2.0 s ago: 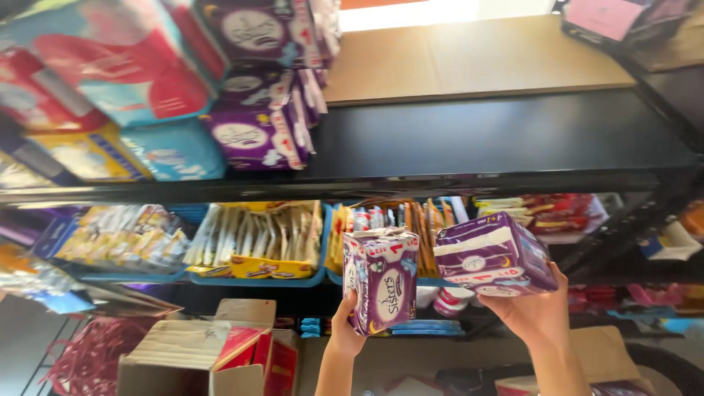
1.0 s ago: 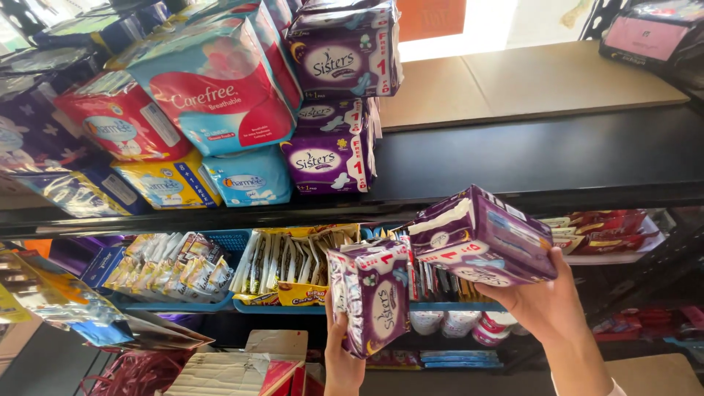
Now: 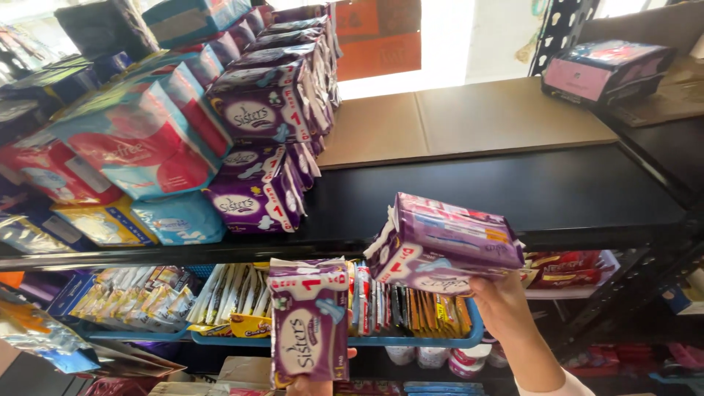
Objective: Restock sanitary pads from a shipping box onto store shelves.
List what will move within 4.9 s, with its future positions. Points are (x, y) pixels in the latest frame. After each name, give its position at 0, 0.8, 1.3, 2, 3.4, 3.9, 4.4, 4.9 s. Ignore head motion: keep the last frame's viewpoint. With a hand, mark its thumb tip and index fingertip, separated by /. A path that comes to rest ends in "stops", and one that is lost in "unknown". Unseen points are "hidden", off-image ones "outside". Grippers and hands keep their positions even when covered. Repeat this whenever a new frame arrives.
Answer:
purple Sisters pad pack: (445, 246) (487, 212) (404, 182) (278, 120) (251, 137) stops
purple Sisters pad pack: (309, 322) (280, 321) (261, 326) (244, 336) (421, 87) (381, 81) (370, 83) (368, 80)
left hand: (296, 394)/(298, 349) (279, 362)/(275, 323) (251, 366)/(257, 327) (237, 369)/(241, 335) (396, 205)/(381, 176) (386, 199)/(368, 173) (382, 195)/(366, 173) (374, 193)/(366, 176)
right hand: (476, 280)/(480, 245) (477, 226)/(515, 173) (413, 213)/(399, 149) (278, 134)/(291, 62) (445, 101)/(451, 51) (393, 86)/(399, 61) (386, 93)/(388, 93) (404, 96)/(417, 64)

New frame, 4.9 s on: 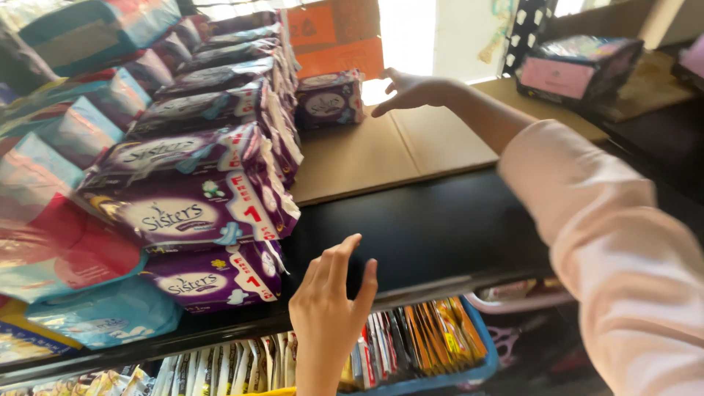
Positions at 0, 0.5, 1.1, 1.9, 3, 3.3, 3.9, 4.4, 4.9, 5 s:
left hand: (369, 258)/(356, 238) (505, 352)/(525, 348) outside outside outside outside outside outside outside outside
right hand: (374, 117)/(382, 77) (571, 370)/(562, 334) outside outside outside outside outside outside outside outside

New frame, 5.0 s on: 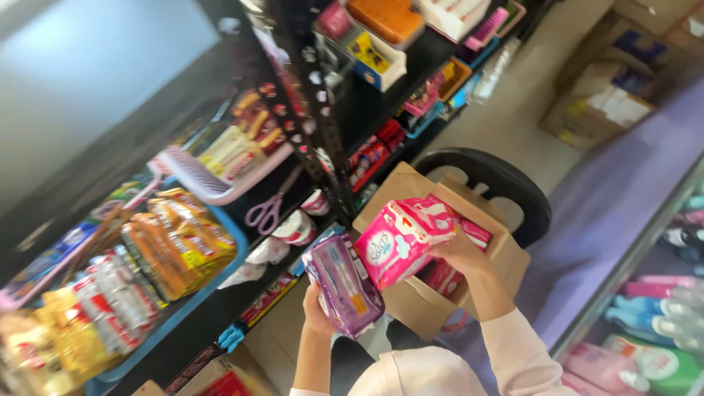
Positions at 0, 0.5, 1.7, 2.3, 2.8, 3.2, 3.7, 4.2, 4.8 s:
purple Sisters pad pack: (343, 284) (245, 285) (368, 267) (372, 266) (250, 278) outside outside outside outside
pink Sisters pad pack: (404, 240) (197, 39) hidden hidden (13, 86) stops
left hand: (316, 280)/(338, 264) (231, 303)/(236, 272) (365, 268)/(356, 262) (370, 274)/(355, 254) (261, 325)/(195, 276) outside outside outside outside
right hand: (426, 249)/(423, 214) (267, 137)/(293, 49) (444, 255)/(453, 232) (393, 229)/(382, 228) (301, 292)/(281, 227) (50, 354)/outside outside outside outside

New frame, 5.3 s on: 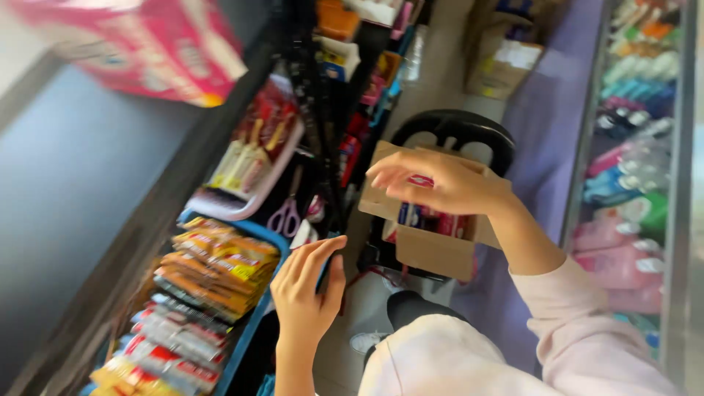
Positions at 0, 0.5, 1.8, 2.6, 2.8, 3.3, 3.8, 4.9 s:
pink Sisters pad pack: (447, 250) (447, 250) (448, 240) (412, 251) (404, 256) (353, 228) (27, 203) hidden
pink Sisters pad pack: (477, 180) (477, 180) (477, 180) (465, 209) (466, 207) (420, 146) (126, 108) hidden
left hand: (335, 257)/(337, 240) (436, 232)/(435, 223) (463, 234)/(446, 208) (433, 238)/(409, 237) (421, 245)/(393, 244) (376, 237)/(321, 237) (113, 202)/outside (413, 242)/(403, 222)
right hand: (393, 193)/(376, 178) (454, 243)/(453, 239) (466, 215)/(455, 209) (466, 220)/(461, 204) (461, 217)/(462, 198) (435, 148)/(430, 122) (185, 168)/(165, 95) (442, 230)/(447, 216)

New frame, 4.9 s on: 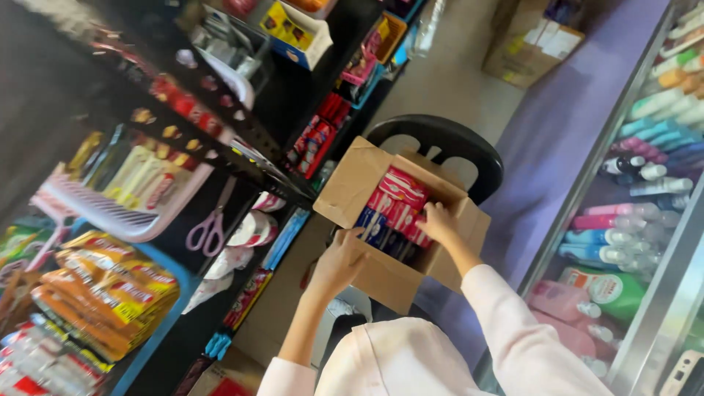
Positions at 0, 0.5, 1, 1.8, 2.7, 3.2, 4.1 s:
pink Sisters pad pack: (417, 228) (423, 229) (381, 216) (342, 230) hidden outside hidden
pink Sisters pad pack: (400, 216) (400, 216) (399, 210) (396, 203) hidden outside hidden
left hand: (367, 255)/(360, 230) (398, 259)/(393, 241) (383, 236)/(370, 220) (346, 243)/(340, 238) unknown
right hand: (417, 223)/(426, 207) (418, 244)/(427, 224) (386, 215)/(383, 196) (397, 206)/(413, 188) unknown

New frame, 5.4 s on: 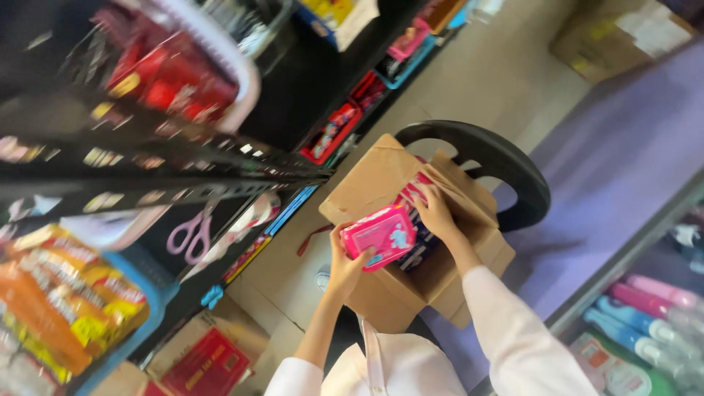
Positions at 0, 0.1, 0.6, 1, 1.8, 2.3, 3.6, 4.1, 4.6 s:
pink Sisters pad pack: (378, 236) (360, 247) (290, 280) (259, 316) outside outside hidden outside hidden
pink Sisters pad pack: (418, 191) (418, 191) (398, 187) (399, 196) outside outside hidden hidden hidden
left hand: (374, 247)/(352, 224) (353, 259)/(332, 237) (276, 306)/(266, 290) (243, 353)/(235, 339) outside outside unknown
right hand: (414, 197)/(417, 184) (420, 201)/(413, 176) (410, 193)/(391, 172) (402, 189)/(399, 174) outside outside unknown

